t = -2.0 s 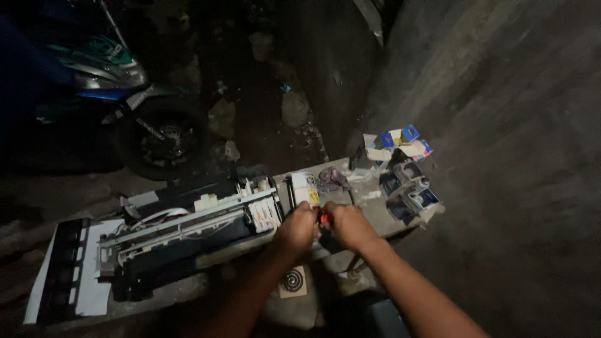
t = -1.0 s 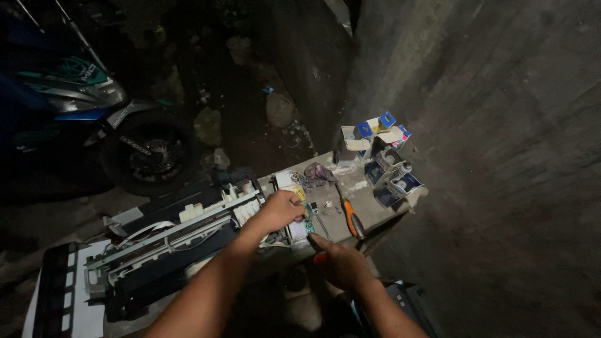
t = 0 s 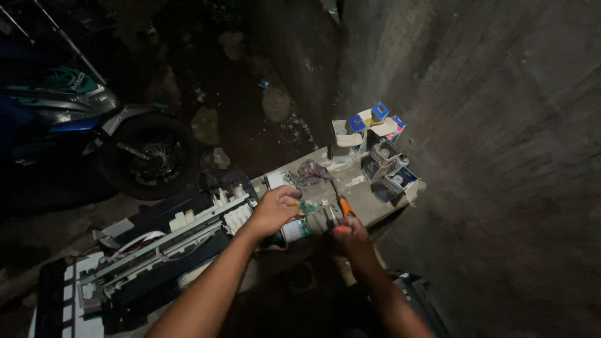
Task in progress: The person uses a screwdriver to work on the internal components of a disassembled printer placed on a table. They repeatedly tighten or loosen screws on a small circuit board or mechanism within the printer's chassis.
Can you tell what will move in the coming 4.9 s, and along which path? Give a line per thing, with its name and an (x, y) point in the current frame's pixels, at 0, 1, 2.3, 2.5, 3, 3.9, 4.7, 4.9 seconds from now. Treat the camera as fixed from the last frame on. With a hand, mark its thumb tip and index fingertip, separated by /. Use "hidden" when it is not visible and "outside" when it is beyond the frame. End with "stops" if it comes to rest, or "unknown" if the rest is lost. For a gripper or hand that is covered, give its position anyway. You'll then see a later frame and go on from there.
red-orange handled tool: (338, 226) (340, 223) (335, 236) (326, 244) (318, 242) (319, 230) (315, 234) (313, 236)
small green and yellow circuit board: (305, 207) (322, 227) (313, 233) (313, 236) (308, 236) (310, 233) (301, 233) (301, 232)
left hand: (299, 209)/(302, 195) (288, 231)/(287, 204) (306, 259)/(306, 242) (301, 258)/(303, 236) (302, 254)/(302, 247) (286, 238)/(290, 229) (287, 231)/(286, 221) (290, 229)/(289, 228)
right hand: (336, 230)/(337, 224) (325, 223)/(330, 215) (325, 237)/(333, 228) (325, 251)/(326, 233) (316, 248)/(317, 233) (322, 234)/(313, 230) (314, 242)/(313, 225) (312, 244)/(310, 229)

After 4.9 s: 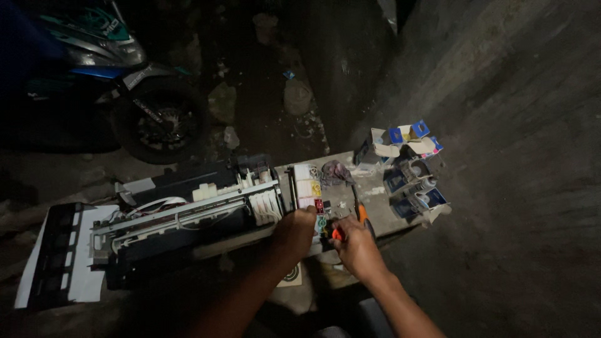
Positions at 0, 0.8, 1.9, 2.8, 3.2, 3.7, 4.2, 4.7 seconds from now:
small green and yellow circuit board: (325, 227) (330, 214) (324, 227) (325, 226) (325, 226) (327, 229) (328, 226) (331, 220)
left hand: (311, 222)/(310, 220) (298, 187)/(304, 183) (311, 221)/(314, 212) (307, 221)/(312, 213) (307, 232)/(312, 215) (310, 233)/(314, 214) (305, 237)/(308, 219) (308, 225)/(312, 213)

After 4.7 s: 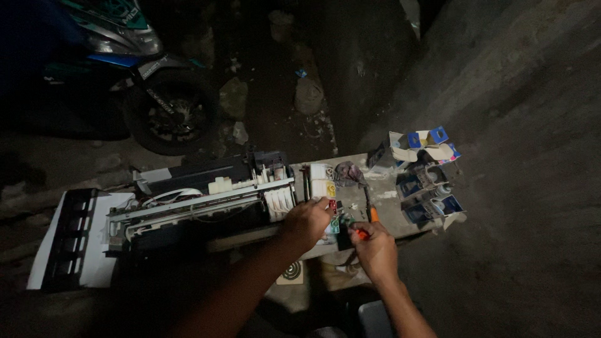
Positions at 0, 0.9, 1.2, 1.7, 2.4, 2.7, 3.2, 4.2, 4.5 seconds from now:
red-orange handled tool: (361, 234) (342, 245) (357, 238) (357, 240) (348, 234) (345, 231) (349, 240) (343, 233) (341, 232)
left hand: (321, 224)/(326, 212) (322, 230)/(327, 223) (323, 239)/(333, 231) (323, 232)/(327, 226) (318, 222)/(321, 217) (318, 223)/(323, 217) (318, 230)/(321, 221) (320, 225)/(320, 223) (315, 228)/(318, 225)
right hand: (350, 232)/(354, 225) (338, 245)/(339, 232) (348, 237)/(353, 227) (349, 240)/(353, 230) (345, 239)/(346, 228) (339, 232)/(345, 224) (342, 240)/(348, 229) (339, 235)/(342, 224) (340, 237)/(343, 229)

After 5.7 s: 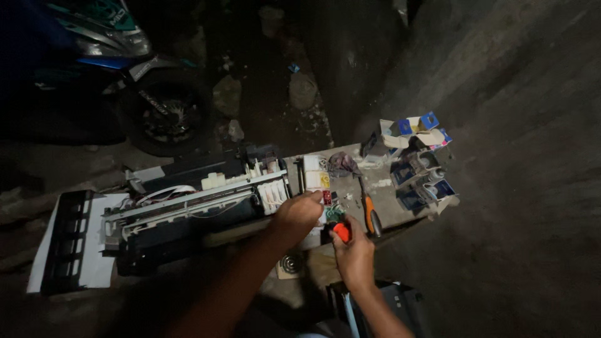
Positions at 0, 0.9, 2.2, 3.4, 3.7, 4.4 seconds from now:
red-orange handled tool: (341, 231) (331, 235) (348, 211) (365, 216) (346, 219) (381, 203)
small green and yellow circuit board: (334, 215) (335, 213) (331, 214) (335, 214) (332, 213) (360, 203)
left hand: (312, 221)/(311, 217) (311, 214)/(309, 215) (316, 214)/(311, 218) (312, 223)/(312, 216) (313, 219)/(314, 211) (322, 222)/(322, 208)
right hand: (331, 233)/(346, 217) (341, 243)/(338, 229) (337, 222)/(337, 218) (352, 216)/(360, 203) (333, 223)/(352, 207) (369, 206)/(382, 189)

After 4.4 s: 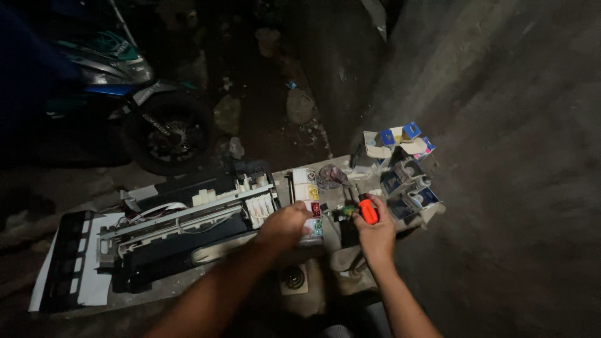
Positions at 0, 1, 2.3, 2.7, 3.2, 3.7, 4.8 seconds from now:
red-orange handled tool: (368, 211) (368, 208) (343, 218) (340, 215) (330, 214) (337, 219) (325, 216)
small green and yellow circuit board: (347, 212) (325, 205) (325, 211) (324, 205) (319, 210) stops
left hand: (309, 233)/(309, 220) (322, 205)/(323, 199) (322, 207)/(323, 202) (318, 204)/(323, 199) (298, 206)/(309, 201) (312, 214)/(306, 210) (302, 232)/(310, 210)
right hand: (356, 215)/(369, 198) (357, 208)/(359, 200) (339, 223)/(337, 208) (336, 219)/(332, 205) (340, 228)/(324, 207) (343, 229)/(338, 211) (325, 220)/(326, 215)

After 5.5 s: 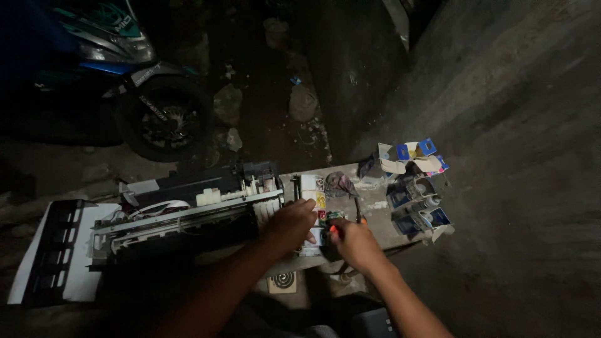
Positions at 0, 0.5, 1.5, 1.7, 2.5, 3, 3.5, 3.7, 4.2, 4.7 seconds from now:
red-orange handled tool: (333, 229) (337, 230) (332, 228) (349, 227) (349, 227) (344, 234) (337, 230) (335, 229) (336, 225) (342, 226)
left hand: (310, 237)/(308, 225) (310, 239)/(311, 221) (311, 246)/(311, 223) (310, 242)/(310, 222) (321, 217)/(320, 214) (322, 209)/(324, 199) (323, 213)/(326, 209) (307, 212)/(317, 213) (310, 234)/(309, 228) (307, 241)/(303, 233)
right hand: (333, 233)/(332, 223) (336, 234)/(337, 220) (330, 228)/(328, 217) (344, 232)/(346, 222) (341, 228)/(340, 220) (342, 238)/(342, 222) (343, 233)/(333, 226) (340, 234)/(340, 232) (337, 229)/(334, 220) (338, 231)/(339, 218)

